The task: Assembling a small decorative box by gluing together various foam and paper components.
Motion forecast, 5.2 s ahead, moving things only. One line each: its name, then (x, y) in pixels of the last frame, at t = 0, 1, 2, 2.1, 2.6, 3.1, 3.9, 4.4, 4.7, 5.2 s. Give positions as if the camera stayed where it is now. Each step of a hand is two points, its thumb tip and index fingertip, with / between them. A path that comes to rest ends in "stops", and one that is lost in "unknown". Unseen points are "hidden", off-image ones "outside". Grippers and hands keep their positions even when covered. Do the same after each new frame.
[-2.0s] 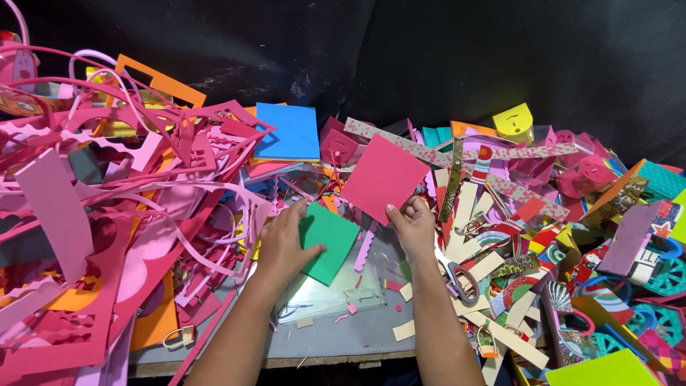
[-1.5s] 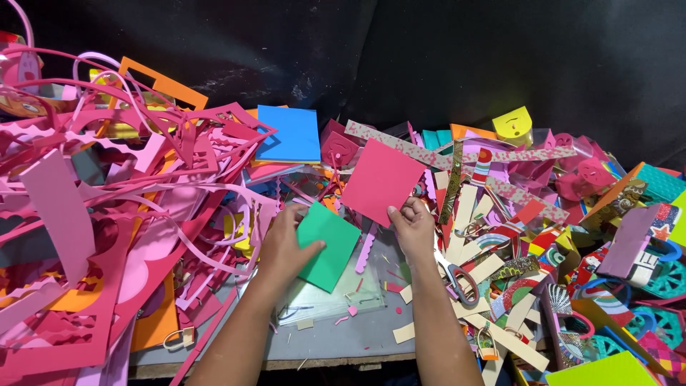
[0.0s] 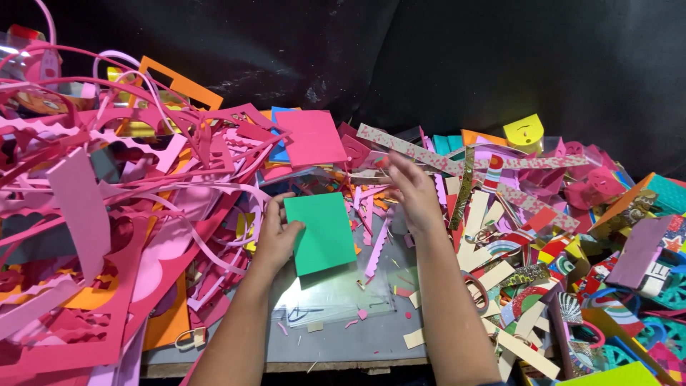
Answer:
pink foam square: (311, 137) (311, 137) (258, 100) (243, 93) (249, 105) (289, 132) stops
green foam square: (320, 233) (342, 266) stops
red foam and clear plastic box: hidden hidden hidden hidden (317, 143) (354, 170) (315, 197) (318, 201) (327, 207) (317, 191)
lilac foam and clear plastic box: hidden hidden hidden hidden (357, 129) (399, 145) (385, 202) (405, 144) (397, 136) (377, 170)
stack of colored foam sheets: (285, 159) (285, 159) (254, 130) (238, 125) (242, 138) (289, 166) stops
left hand: (301, 226)/(294, 196) (363, 195)/(370, 174) (288, 152)/(317, 102) (283, 146)/(300, 98) (299, 172)/(306, 112) (350, 181)/(342, 174) (307, 194)/(310, 186) (312, 205)/(315, 191) (323, 205)/(309, 188) (311, 203)/(311, 178)
right hand: (390, 171)/(392, 157) (397, 213)/(396, 210) (341, 175)/(343, 172) (333, 165)/(339, 151) (350, 148)/(369, 106) (423, 152)/(436, 143) (382, 208)/(401, 183) (415, 160)/(450, 136) (400, 209)/(401, 203) (369, 218)/(376, 202)

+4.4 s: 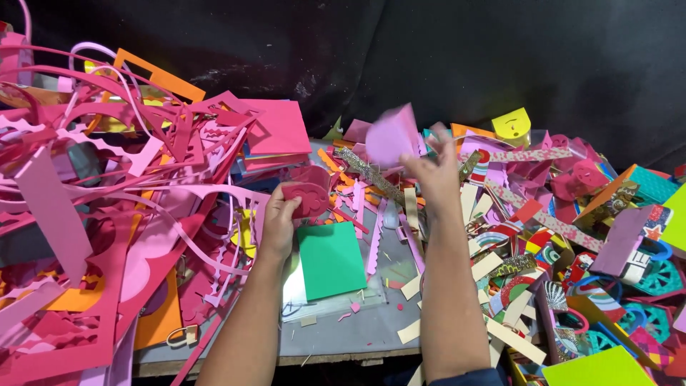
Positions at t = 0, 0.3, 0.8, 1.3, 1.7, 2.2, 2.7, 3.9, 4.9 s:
lilac foam and clear plastic box: (392, 137) (384, 129) (365, 164) (366, 158) (356, 163) (357, 150) stops
short pink foam strip: hidden hidden hidden hidden hidden (360, 204) (348, 239) (315, 196) (328, 204)
small white glue bottle: hidden hidden hidden hidden hidden hidden hidden (391, 215) (398, 197)
left hand: (300, 199)/(303, 185) (311, 198)/(297, 181) (299, 196)/(299, 172) (293, 193)/(292, 170) (292, 194)/(291, 171) (294, 193)/(292, 171) (310, 201)/(306, 176) (311, 197)/(309, 199) (324, 202)/(323, 201)
right hand: (402, 153)/(436, 129) (389, 202)/(389, 196) (358, 211)/(365, 195) (358, 209)/(360, 192) (368, 196)/(366, 197) (358, 209)/(366, 208) (356, 245)/(362, 241) (398, 216)/(402, 215) (389, 205)/(400, 205)

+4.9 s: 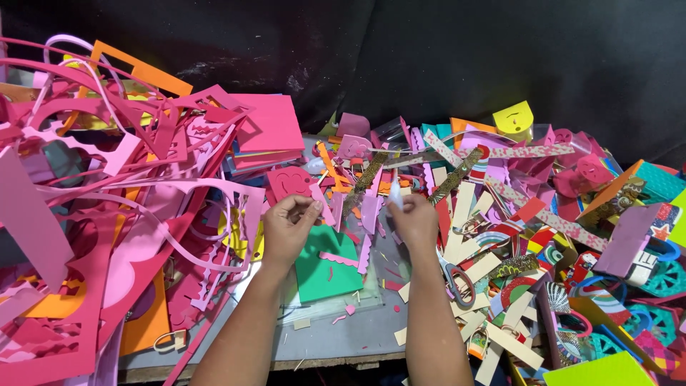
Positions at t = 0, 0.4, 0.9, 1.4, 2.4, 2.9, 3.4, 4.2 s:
short pink foam strip: (323, 205) (331, 216) stops
small white glue bottle: (396, 196) (391, 198) (390, 198) (390, 199) (388, 202) (387, 204) (387, 205) (382, 210)
left hand: (317, 203)/(317, 202) (324, 218)/(326, 205) (324, 221)/(326, 202) (324, 222)/(328, 203) (325, 221)/(327, 204) (324, 219)/(326, 202) (325, 220)/(327, 203) (320, 217)/(325, 200)
right hand: (386, 205)/(398, 205) (389, 199)/(390, 194) (386, 199)/(386, 197) (387, 200)/(387, 197) (383, 202)/(387, 195) (383, 203)/(385, 197) (382, 204)/(385, 199) (376, 210)/(378, 205)

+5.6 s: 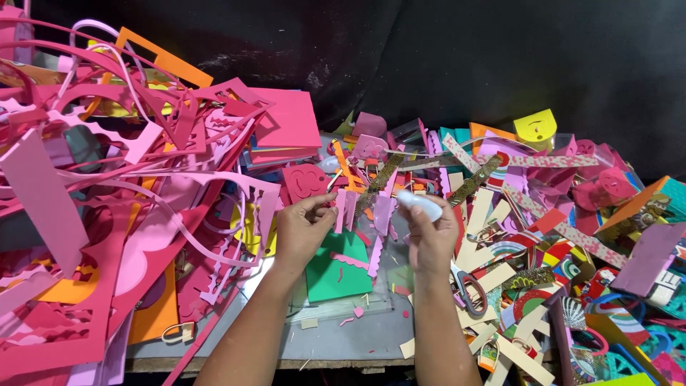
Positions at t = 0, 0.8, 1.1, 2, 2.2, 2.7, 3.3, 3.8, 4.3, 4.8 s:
red foam and clear plastic box: (305, 183) (305, 183) (305, 183) (305, 183) (304, 186) (303, 182) (324, 202) (325, 200) stops
short pink foam strip: (341, 211) (342, 208) (330, 201) (382, 223) (402, 214) (404, 210) (357, 205) (334, 200) (327, 203) (325, 202)
left hand: (332, 214)/(334, 197) (336, 211)/(330, 184) (325, 201)/(313, 177) (338, 210)/(330, 186) (307, 209)/(286, 180) (307, 205)/(306, 185) (304, 188)/(314, 179) (306, 189)/(317, 181) (313, 204)/(323, 186) (313, 204)/(323, 186)
right hand: (412, 209)/(423, 201) (404, 217)/(425, 194) (398, 223)/(426, 191) (388, 218)/(389, 212) (410, 212)/(409, 205) (413, 209)/(412, 202) (359, 199)/(363, 191) (327, 208)/(335, 195) (327, 213)/(328, 203) (326, 212)/(327, 202)

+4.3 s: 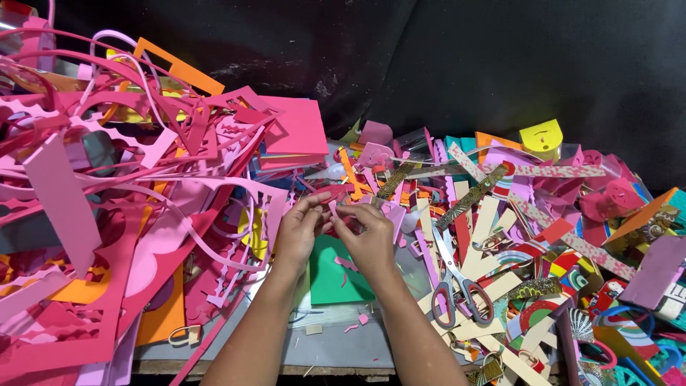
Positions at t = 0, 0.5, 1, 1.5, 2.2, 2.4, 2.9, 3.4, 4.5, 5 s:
red foam and clear plastic box: (331, 204) (332, 203) (332, 202) (331, 201) (324, 211) (321, 208) (320, 207) (314, 202) stops
short pink foam strip: (333, 209) (332, 208) (331, 208) (329, 207) (325, 216) (320, 209) (317, 205) (312, 201) stops
left hand: (320, 210)/(330, 193) (320, 210)/(330, 193) (320, 210)/(329, 193) (330, 206)/(328, 193) (318, 200)/(317, 190) (312, 197)/(312, 187) (313, 192)/(311, 183) (318, 232)/(294, 186) (305, 220)/(293, 181) (308, 205)/(281, 177)
right hand: (334, 219)/(335, 209) (333, 218)/(334, 208) (331, 219)/(332, 208) (331, 219)/(331, 209) (338, 228)/(331, 219) (334, 233)/(324, 228) (331, 225)/(323, 223) (330, 222)/(321, 218) stops

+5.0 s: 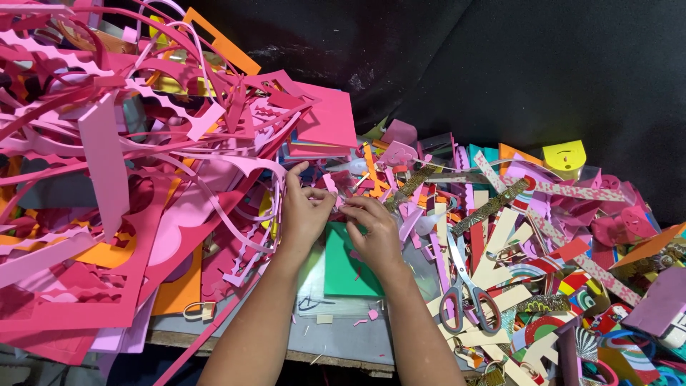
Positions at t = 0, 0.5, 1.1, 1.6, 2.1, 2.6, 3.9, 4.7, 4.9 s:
red foam and clear plastic box: (338, 192) (338, 187) (352, 190) (367, 213) (363, 206) (366, 203) (367, 209) (363, 209) (354, 203)
short pink foam strip: (332, 190) (329, 185) (336, 187) (350, 217) (346, 215) (386, 195) hidden hidden hidden
left hand: (330, 197)/(306, 165) (332, 197)/(309, 167) (335, 201)/(314, 162) (350, 216)/(332, 164) (348, 217)/(326, 163) (359, 228)/(332, 170) (360, 236)/(336, 162) (357, 225)/(330, 162) (346, 210)/(319, 162)
right hand: (350, 215)/(341, 209) (353, 217)/(339, 207) (362, 215)/(362, 191) (362, 231)/(379, 192) (358, 223)/(377, 207) (363, 231)/(395, 189) (368, 248)/(396, 189) (373, 241)/(400, 182) (404, 227)/(418, 176)

